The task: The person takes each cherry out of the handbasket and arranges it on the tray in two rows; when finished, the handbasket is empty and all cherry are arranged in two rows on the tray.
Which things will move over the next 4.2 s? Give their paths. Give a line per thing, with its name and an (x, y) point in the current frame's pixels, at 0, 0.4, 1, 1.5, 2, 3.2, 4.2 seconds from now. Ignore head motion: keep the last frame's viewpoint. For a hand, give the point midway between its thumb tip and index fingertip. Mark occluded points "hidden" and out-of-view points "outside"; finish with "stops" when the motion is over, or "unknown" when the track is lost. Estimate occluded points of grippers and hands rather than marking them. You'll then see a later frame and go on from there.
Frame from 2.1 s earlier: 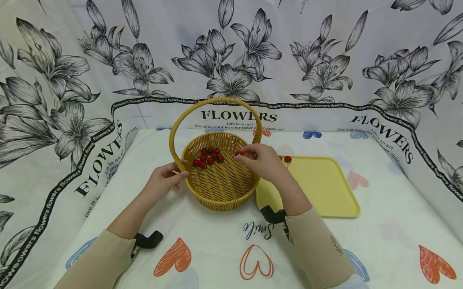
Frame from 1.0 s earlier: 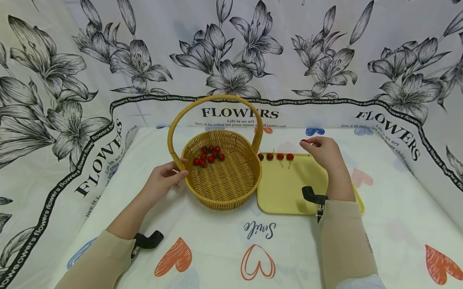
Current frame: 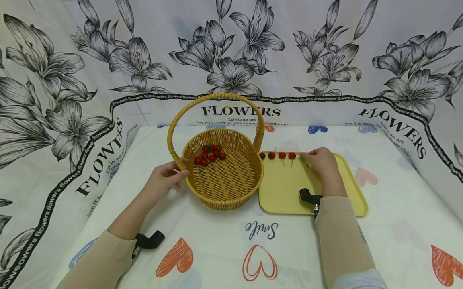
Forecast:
red cherry: (204, 162) (204, 162) (204, 162) (204, 162) (204, 162) (204, 165) (223, 164)
right hand: (300, 157) (301, 157) (302, 140) (278, 134) (237, 148) (197, 165) (215, 167)

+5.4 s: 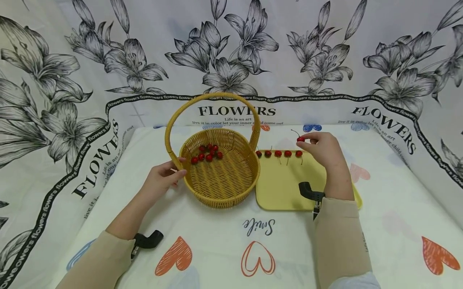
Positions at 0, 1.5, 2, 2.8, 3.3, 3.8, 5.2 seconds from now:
red cherry: (300, 140) (307, 154) stops
dark red cherry: (219, 155) (219, 155) (219, 155) (219, 155) (219, 155) (219, 155) (236, 153)
right hand: (295, 141) (308, 154) (310, 149) (265, 135) (227, 152) (214, 156) (228, 155)

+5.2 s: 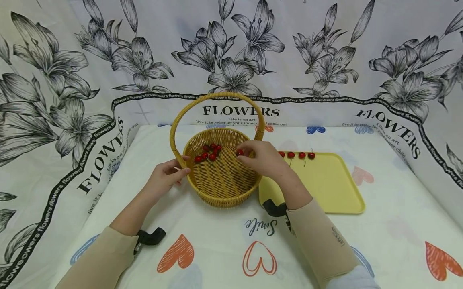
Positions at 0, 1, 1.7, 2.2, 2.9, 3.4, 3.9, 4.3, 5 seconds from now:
dark red cherry: (240, 153) (290, 140) (323, 138) (329, 150) (323, 155) stops
right hand: (232, 154) (284, 142) (319, 139) (325, 151) (321, 157) (331, 141) (311, 128) (283, 133) (203, 160)

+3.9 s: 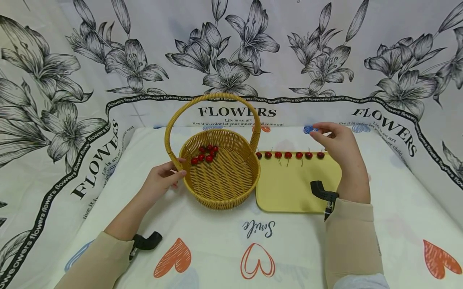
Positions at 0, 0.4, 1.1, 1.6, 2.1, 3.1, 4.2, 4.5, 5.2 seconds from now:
red cherry: (194, 161) (194, 161) (194, 161) (194, 161) (193, 164) (191, 164) (251, 144) (267, 143) (261, 162)
right hand: (307, 128) (279, 133) (198, 163) (184, 162) (187, 164) (185, 167) (246, 145) (262, 144) (255, 163)

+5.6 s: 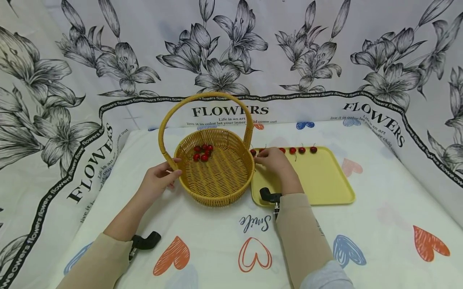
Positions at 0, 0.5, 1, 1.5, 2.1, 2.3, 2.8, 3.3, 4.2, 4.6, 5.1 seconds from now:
red cherry: (205, 157) (205, 157) (205, 157) (205, 157) (205, 157) (203, 157) (207, 161) (202, 157) (248, 141) (266, 146) (263, 159)
right hand: (250, 159) (254, 143) (237, 143) (203, 156) (194, 157) (197, 157) (199, 166) (192, 162) (241, 140) (258, 146) (255, 158)

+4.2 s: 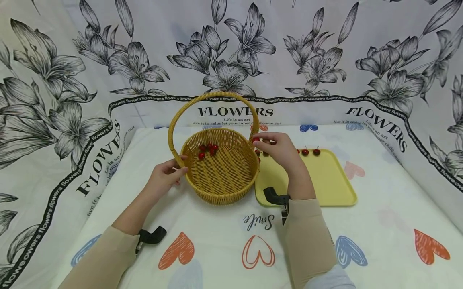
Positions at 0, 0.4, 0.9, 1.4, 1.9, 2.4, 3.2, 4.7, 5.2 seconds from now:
red cherry: (255, 140) (271, 147) (268, 159) stops
right hand: (248, 140) (264, 146) (260, 158) (263, 151) (262, 136) (224, 135) (188, 150) (191, 156) (197, 156)

